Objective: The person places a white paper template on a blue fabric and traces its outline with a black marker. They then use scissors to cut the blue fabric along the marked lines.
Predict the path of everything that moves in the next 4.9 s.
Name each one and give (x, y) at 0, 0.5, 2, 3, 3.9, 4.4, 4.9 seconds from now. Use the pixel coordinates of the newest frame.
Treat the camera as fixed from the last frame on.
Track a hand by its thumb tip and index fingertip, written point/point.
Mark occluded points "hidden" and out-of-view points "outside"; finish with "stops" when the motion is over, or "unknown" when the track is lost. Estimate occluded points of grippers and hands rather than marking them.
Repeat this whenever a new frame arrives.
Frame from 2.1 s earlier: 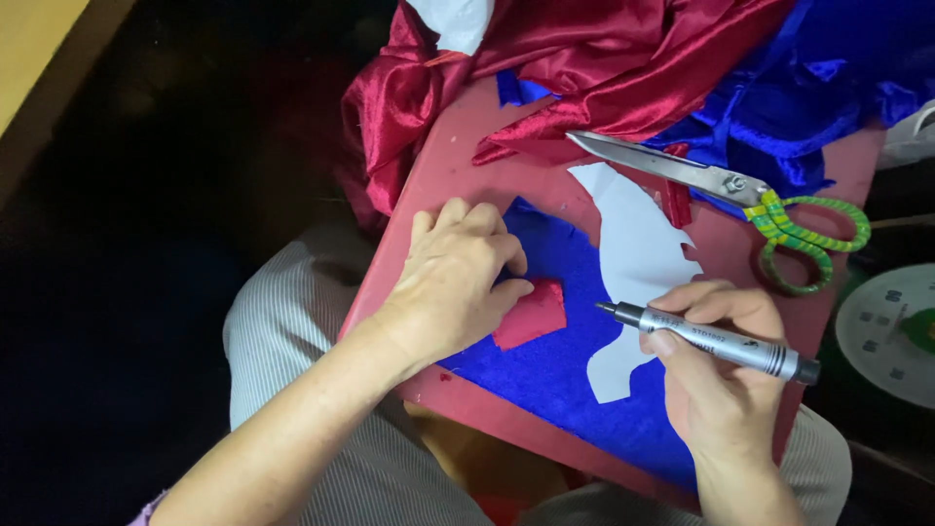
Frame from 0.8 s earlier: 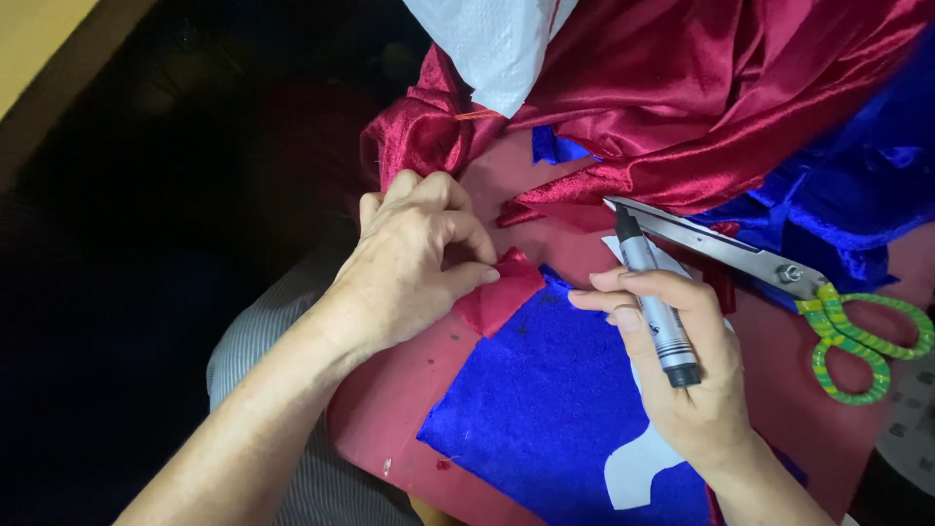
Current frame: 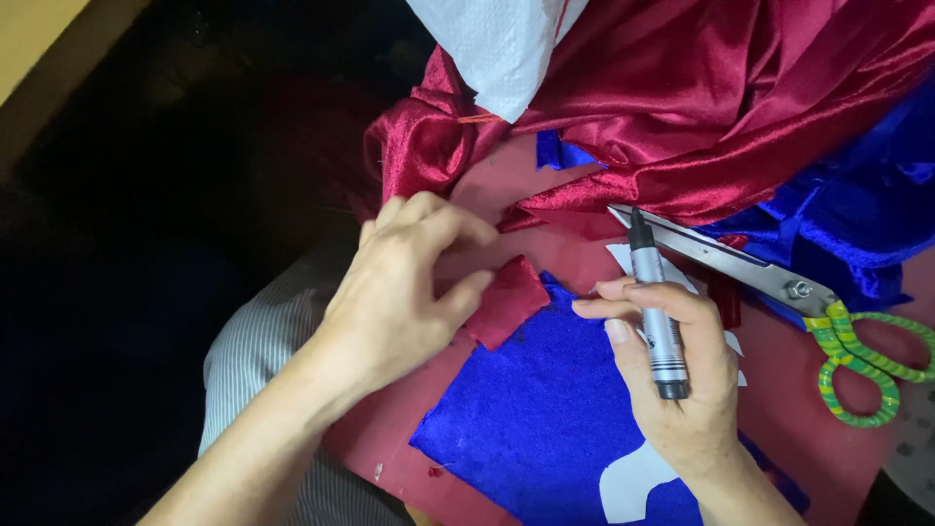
black marker with silver barrel: (656, 304) (652, 305) (626, 291) (641, 294) (635, 303) (644, 305) (606, 317)
left hand: (483, 283)/(490, 246) (485, 329)/(487, 315) (483, 331)/(519, 295) (477, 332)/(519, 289) (476, 331)/(522, 289) (477, 331)/(520, 288) (463, 319)/(497, 296)
right hand: (616, 329)/(623, 299) (612, 327)/(621, 299) (579, 300)/(606, 279) (592, 298)/(618, 282) (581, 307)/(605, 292) (591, 311)/(618, 294) (559, 328)/(586, 307)

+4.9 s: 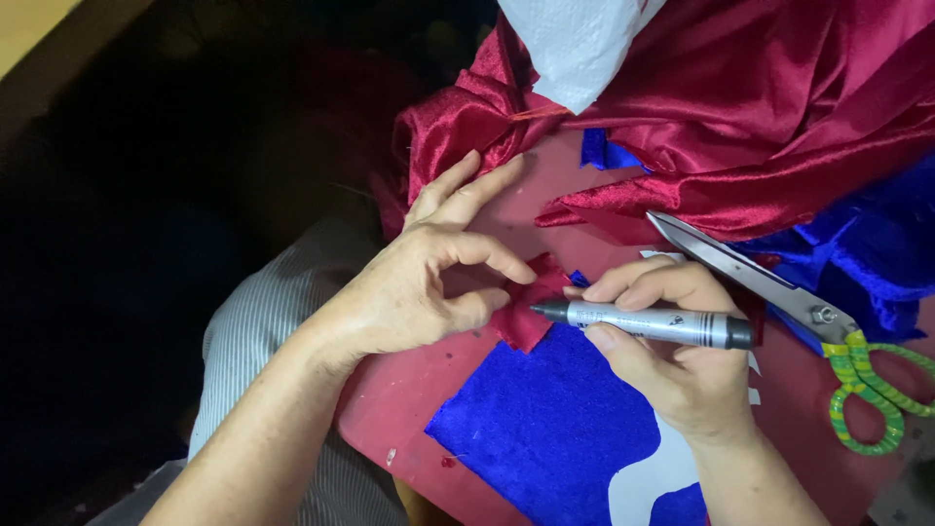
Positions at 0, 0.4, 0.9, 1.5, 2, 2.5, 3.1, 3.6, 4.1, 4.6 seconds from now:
black marker with silver barrel: (646, 321) (625, 322) (620, 324) (625, 323) (640, 324) (648, 327) (699, 301) (664, 305) (666, 298) (667, 296)
left hand: (492, 309)/(534, 289) (496, 319)/(533, 301) (493, 321)/(535, 298) (500, 322)/(536, 298) (498, 322)/(535, 296) (498, 322)/(534, 295) (469, 261)/(475, 254) (515, 314)/(506, 290) (507, 304)/(514, 282) (526, 328)/(527, 317)
right hand: (594, 328)/(626, 310) (574, 331)/(599, 312) (568, 334)/(594, 311) (574, 332)/(601, 309) (589, 332)/(610, 316) (595, 333)/(619, 317) (658, 302)/(688, 282) (614, 311)/(641, 295) (621, 302)/(649, 285) (622, 300)/(651, 281)

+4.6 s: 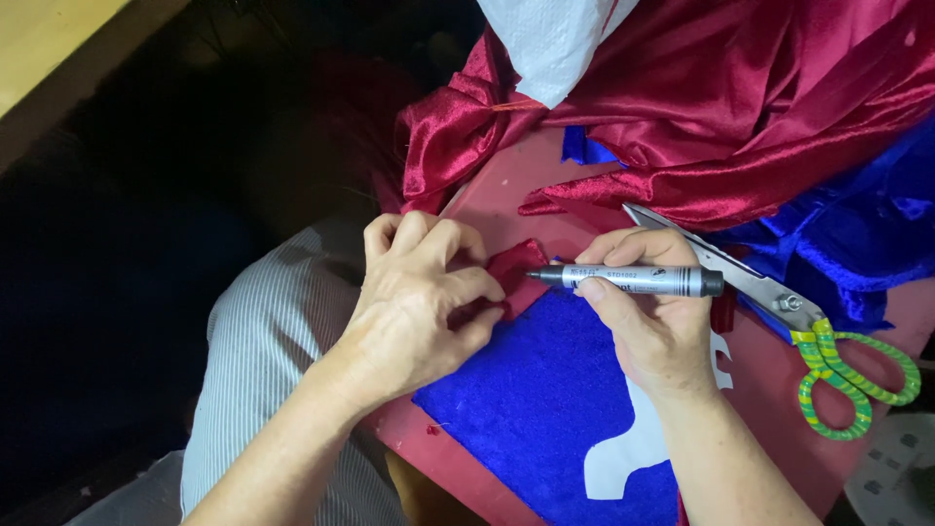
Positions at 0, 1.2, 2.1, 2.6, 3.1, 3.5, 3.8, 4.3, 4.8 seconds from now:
black marker with silver barrel: (628, 279) (636, 275) (604, 282) (600, 279) (606, 285) (598, 284) (613, 281) (625, 286) (617, 276)
left hand: (501, 309)/(501, 299) (508, 313)/(510, 305) (487, 283)/(505, 274) (489, 290)/(510, 281) (486, 298)/(513, 278) (484, 296)/(512, 280) (485, 297)/(511, 279) (482, 297)/(495, 260) (492, 288)/(517, 268)
right hand: (588, 283)/(614, 265) (596, 278)/(627, 259) (562, 288)/(586, 272) (559, 284)/(582, 268) (562, 291)/(584, 278) (555, 291)/(574, 276) (570, 289)/(593, 273) (580, 296)/(604, 285) (576, 278)/(603, 265)

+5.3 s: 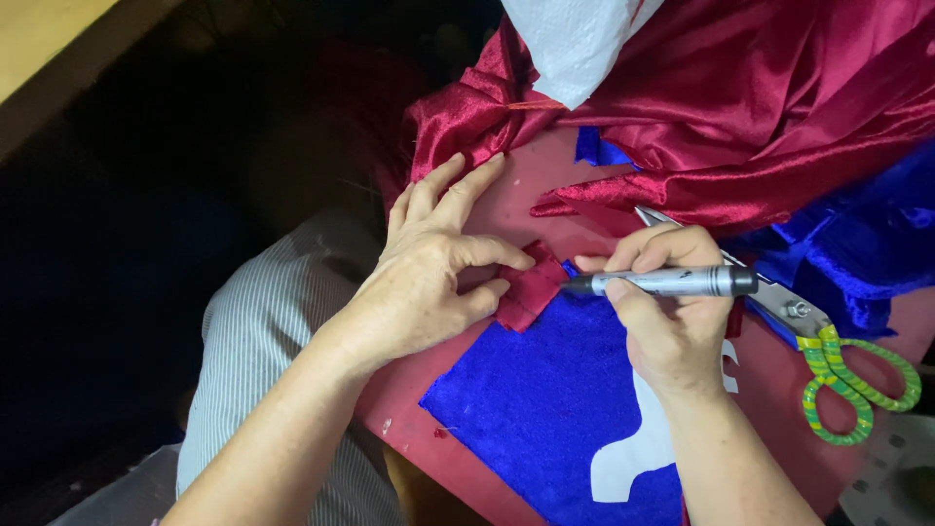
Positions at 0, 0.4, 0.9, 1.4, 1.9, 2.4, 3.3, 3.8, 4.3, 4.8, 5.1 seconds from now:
black marker with silver barrel: (660, 283) (686, 264) (833, 468) outside outside outside outside (708, 522) (703, 513) (693, 517) (680, 512)
small squarish red fabric piece: (529, 288) (523, 285) (506, 281) (504, 273) (503, 273) (511, 266) (506, 261) (508, 272) (507, 267) (502, 275) (495, 275)
left hand: (499, 293)/(533, 271) (513, 262)/(507, 248) (503, 259)/(496, 252) (499, 253)/(490, 250) (480, 263)/(469, 253) (487, 262)/(478, 266) (477, 255)/(481, 243) (478, 273)/(464, 258) (477, 267)/(469, 263) (477, 275)/(471, 266) (475, 271)/(476, 259)
right hand: (611, 279)/(642, 269) (648, 255)/(676, 251) (789, 449)/(822, 422) outside outside outside outside (659, 515)/(669, 505) (653, 511)/(662, 496) (644, 517)/(655, 500) (633, 512)/(645, 497)

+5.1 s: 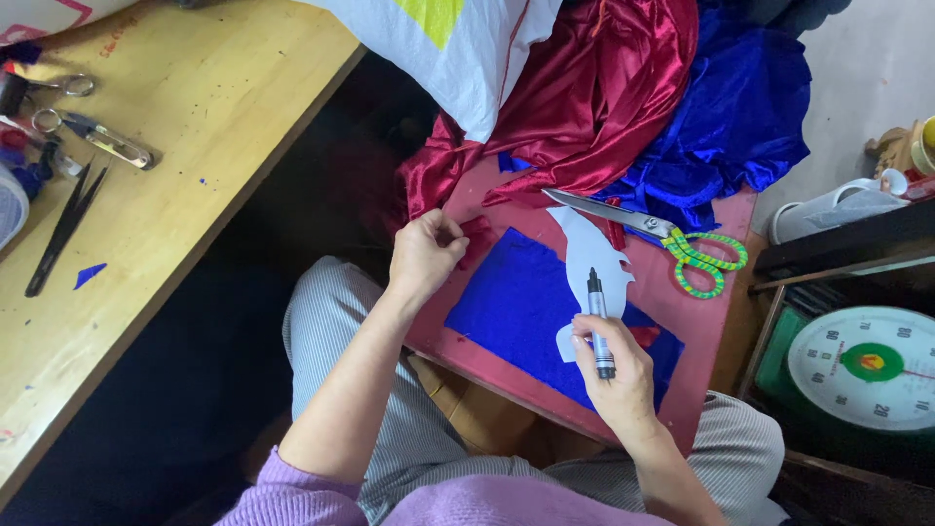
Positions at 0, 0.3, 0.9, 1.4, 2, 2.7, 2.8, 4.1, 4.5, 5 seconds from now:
black marker with silver barrel: (599, 324) (598, 325) (593, 324) (597, 310) (564, 253) (578, 262) (582, 269) (721, 357) (728, 375) (688, 352)
white paper template: (587, 267) (587, 267) (587, 267) (587, 267) (587, 267) (587, 267) (587, 267) (607, 284) (604, 273) (394, 158)
small squarish red fabric piece: (473, 243) (474, 243) (474, 243) (491, 256) (506, 300) (487, 304) (481, 303) (481, 244) stops
left hand: (461, 243)/(460, 236) (460, 246)/(462, 231) (457, 247)/(463, 236) (481, 258)/(482, 247) (492, 303)/(495, 280) (473, 299)/(474, 284) (467, 292)/(466, 278) (581, 353)/(566, 329) (555, 316)/(569, 301) (308, 131)/(319, 124)
right hand: (578, 336)/(578, 321) (576, 337)/(576, 320) (573, 337)/(572, 318) (569, 329)/(576, 305) (530, 287)/(555, 242) (551, 286)/(558, 258) (555, 288)/(561, 263) (676, 362)/(700, 343) (688, 381)/(704, 363) (649, 364)/(668, 341)

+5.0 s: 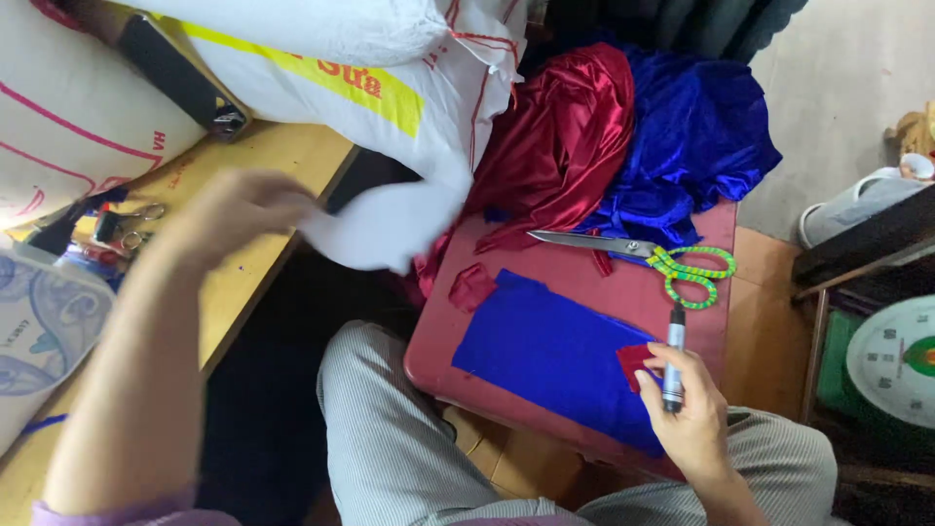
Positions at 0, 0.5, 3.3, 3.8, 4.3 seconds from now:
black marker with silver barrel: (675, 358) (529, 309) (600, 365) (606, 369) (591, 358)
white paper template: (383, 225) (269, 177) stops
left hand: (310, 216)/(319, 209) (212, 146)/(181, 124) unknown
right hand: (642, 375)/(653, 349) (507, 353)/(505, 314) (587, 385)/(577, 362) (591, 391)/(583, 366) (592, 378)/(587, 341)

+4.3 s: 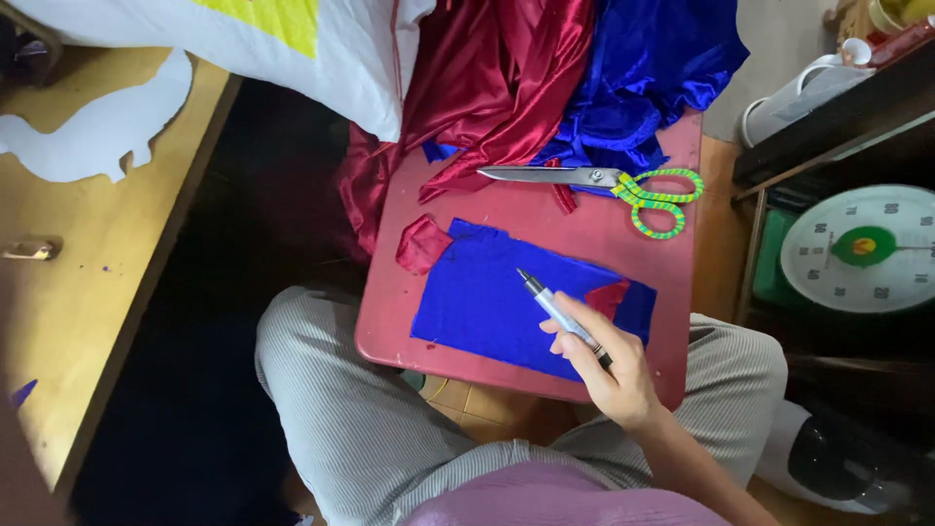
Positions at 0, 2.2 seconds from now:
right hand: (566, 339)/(558, 299) (623, 288)/(630, 277)

